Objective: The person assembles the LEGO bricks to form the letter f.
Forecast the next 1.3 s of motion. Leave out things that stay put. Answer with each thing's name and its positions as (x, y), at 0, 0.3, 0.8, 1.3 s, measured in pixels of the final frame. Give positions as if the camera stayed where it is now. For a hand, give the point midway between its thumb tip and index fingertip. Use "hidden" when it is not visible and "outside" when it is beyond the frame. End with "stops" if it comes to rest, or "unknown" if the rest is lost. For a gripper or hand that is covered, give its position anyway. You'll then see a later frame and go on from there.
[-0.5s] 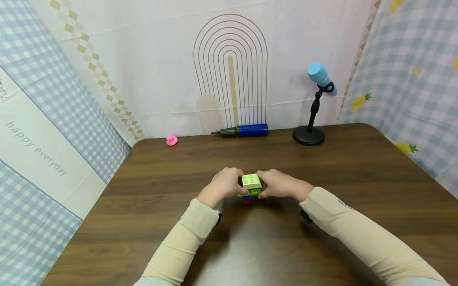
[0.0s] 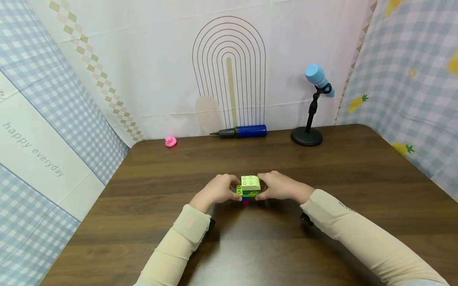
green, blue and red LEGO brick assembly: (248, 189) (250, 186) (259, 181) (262, 185)
left hand: (243, 191) (245, 189) (254, 183) (256, 188)
right hand: (257, 192) (260, 189) (270, 182) (273, 188)

